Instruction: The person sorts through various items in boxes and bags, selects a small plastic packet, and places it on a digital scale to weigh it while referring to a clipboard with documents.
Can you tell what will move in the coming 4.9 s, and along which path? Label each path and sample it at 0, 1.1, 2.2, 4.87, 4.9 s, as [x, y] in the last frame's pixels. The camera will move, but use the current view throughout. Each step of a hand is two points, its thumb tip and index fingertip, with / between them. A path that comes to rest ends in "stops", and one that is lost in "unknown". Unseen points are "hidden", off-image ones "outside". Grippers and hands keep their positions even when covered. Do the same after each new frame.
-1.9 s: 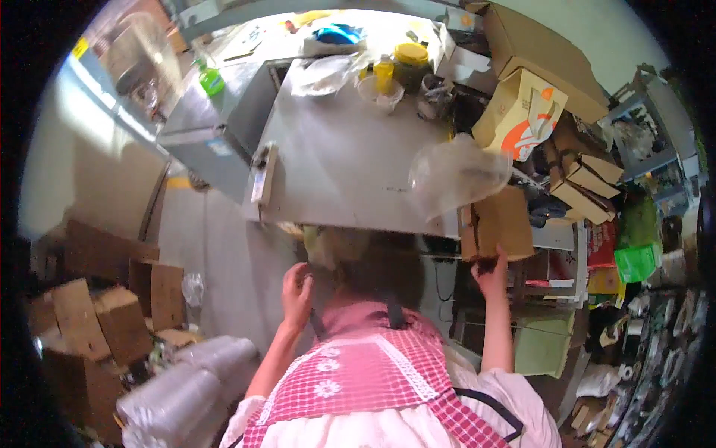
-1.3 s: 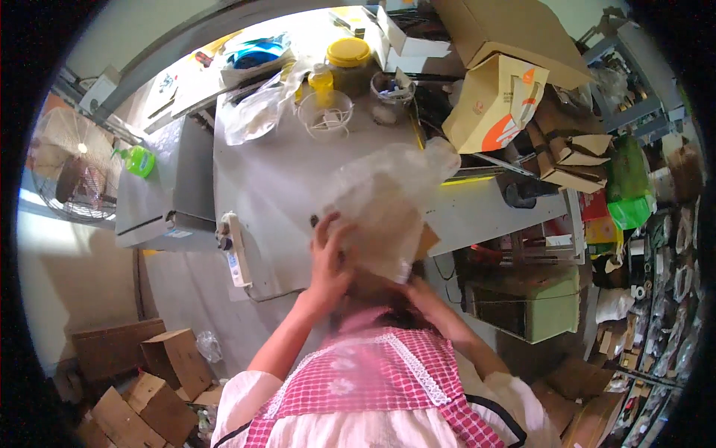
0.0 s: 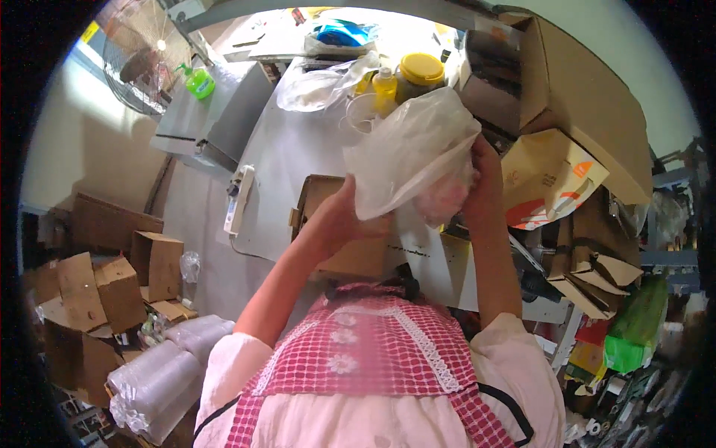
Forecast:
translucent white plastic bag: [414, 155] [349, 144] [429, 167] stops
yellow and orange paper bag: [548, 179] [527, 177] [546, 175] [447, 245] [447, 244]
large brown cardboard box: [582, 103] [582, 103] [613, 50] [341, 179] [341, 168]
left hand: [362, 182]/[379, 178] [300, 119]/[295, 103] [542, 40]/[539, 48] [326, 256]/[305, 198] [352, 265]/[341, 199]
right hand: [474, 133]/[449, 126] [584, 170]/[588, 151] [678, 147]/[667, 128] [419, 285]/[414, 274] [417, 290]/[410, 279]

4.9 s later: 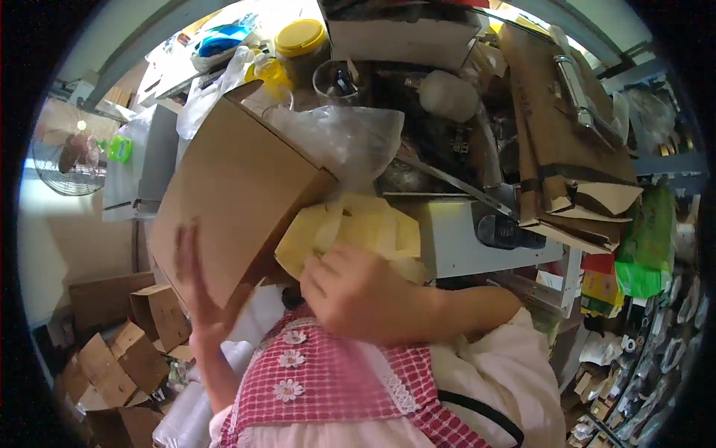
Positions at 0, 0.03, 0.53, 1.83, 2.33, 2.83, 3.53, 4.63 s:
yellow and orange paper bag: [352, 235] [352, 235] [350, 252] [353, 235] stops
large brown cardboard box: [238, 196] [224, 185] stops
clear zip bag of small parts: [408, 177] [408, 177] [408, 177] [434, 153] [481, 132] [400, 121] [323, 109] [330, 121]
long silver metal strip: [453, 181] [453, 181] [431, 142] hidden hidden hidden hidden hidden
left hand: [244, 283]/[200, 238] [268, 286]/[226, 227] [292, 294]/[292, 284] [303, 224]/[317, 177] [354, 173]/[365, 164] [394, 153]/[398, 132] [300, 97]/[301, 86] [289, 101]/[301, 92]
right hand: [328, 296]/[317, 286] [327, 302]/[314, 293] [440, 173]/[430, 165] [452, 165]/[455, 154] [506, 162]/[487, 148] [425, 184]/[425, 131] [444, 177]/[443, 154] [395, 130]/[412, 99]

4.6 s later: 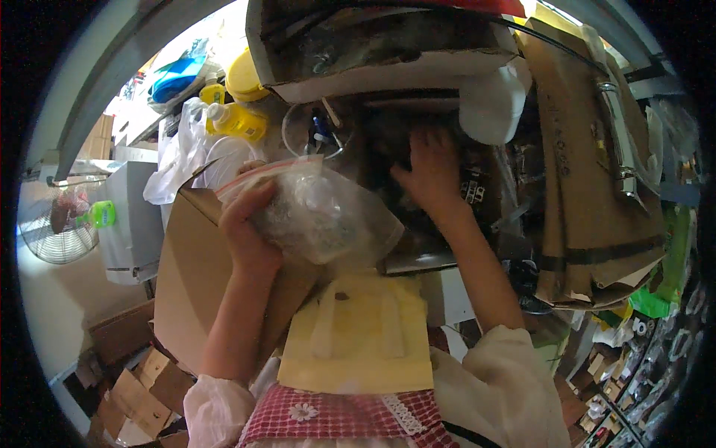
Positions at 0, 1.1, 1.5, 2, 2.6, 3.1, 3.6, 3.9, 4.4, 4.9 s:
clear zip bag of small parts: [313, 213] [306, 210] [309, 210] [313, 207] [311, 207] [314, 209] [304, 210] [310, 213] [308, 216] [299, 210]
left hand: [258, 191]/[273, 161] [260, 188]/[262, 168] [262, 189]/[269, 171] [260, 189]/[264, 172] [260, 190]/[264, 170] [255, 194]/[259, 172] [260, 196]/[264, 178] [252, 199]/[259, 176] [248, 192]/[259, 162] [235, 177]/[250, 153]
right hand: [398, 169]/[416, 128] [447, 215]/[436, 197] [440, 201]/[431, 185] [464, 192]/[458, 170] [414, 166]/[416, 135] [417, 170]/[425, 141] [378, 226]/[376, 190] [431, 225]/[457, 188] [403, 242]/[454, 204] [458, 184]/[498, 173]

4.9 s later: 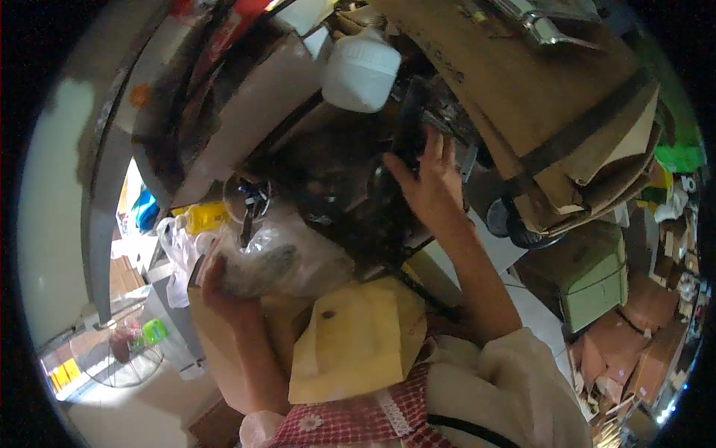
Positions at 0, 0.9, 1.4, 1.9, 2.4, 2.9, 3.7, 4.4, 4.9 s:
clear zip bag of small parts: [274, 260] [274, 198] [93, 301] [531, 320] [383, 219] [381, 222] [378, 215] [391, 232] [373, 261]
small plastic packet with white label: hidden [358, 174] [576, 362] hidden hidden hidden hidden hidden [344, 280]
left hand: [210, 262]/[216, 238] [176, 221]/[210, 182] unknown
right hand: [393, 161]/[430, 124] [371, 236]/[353, 170] [584, 247]/[561, 222] unknown

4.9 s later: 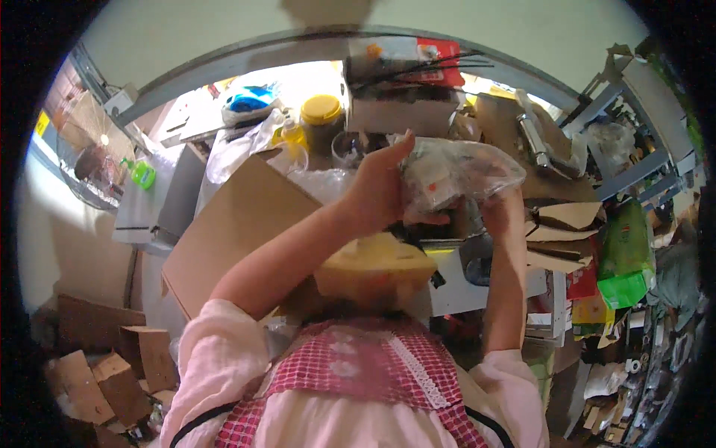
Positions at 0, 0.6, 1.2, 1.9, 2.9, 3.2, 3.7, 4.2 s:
large brown cardboard box: [246, 230] [246, 230] [246, 230] [246, 230] [246, 230] [246, 230] [246, 230] [265, 250]
clear zip bag of small parts: [456, 176] [431, 188] [416, 190] [392, 159] [381, 161] [381, 160] [408, 182] [451, 207]
small plastic packet with white label: [434, 181] [401, 193] [401, 196] [503, 154] [551, 194] [539, 190] [484, 189] [445, 190]
left hand: [409, 131]/[449, 158] [385, 147]/[414, 162] [381, 153]/[408, 166] [349, 156]/[383, 158] [347, 163]/[380, 162] [348, 162]/[382, 162] [369, 162]/[405, 171] [283, 180]/[295, 170]
right hand: [487, 172]/[478, 156] [434, 191]/[434, 175] [421, 195]/[417, 172] [513, 155]/[495, 119] [549, 169]/[548, 182] [540, 158]/[529, 157] [433, 219]/[428, 198] [465, 171]/[459, 173]

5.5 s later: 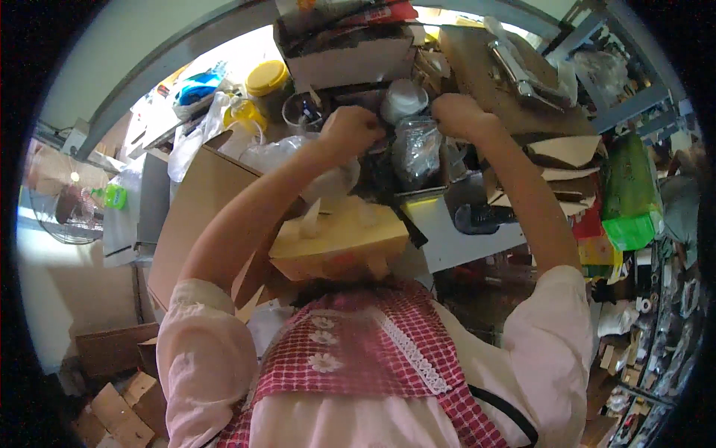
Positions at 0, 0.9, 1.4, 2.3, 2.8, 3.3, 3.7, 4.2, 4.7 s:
clear zip bag of small parts: [416, 151] [424, 175] [419, 173] [418, 174] [417, 169] [410, 167] [404, 168] [412, 166] [411, 168]
left hand: [388, 132]/[381, 126] [393, 173]/[403, 159] [389, 167]/[396, 154] [389, 183]/[394, 170] [382, 180]/[391, 171] [386, 181]/[398, 167] [382, 153]/[389, 144] [382, 152]/[391, 145] [395, 166]/[399, 153]
right hand: [444, 123]/[443, 118] [457, 188]/[455, 175] [441, 183]/[443, 166] [406, 192]/[410, 176] [399, 190]/[404, 172] [412, 179]/[411, 166] [417, 180]/[421, 168] [431, 167]/[436, 154] [413, 170]/[415, 159]

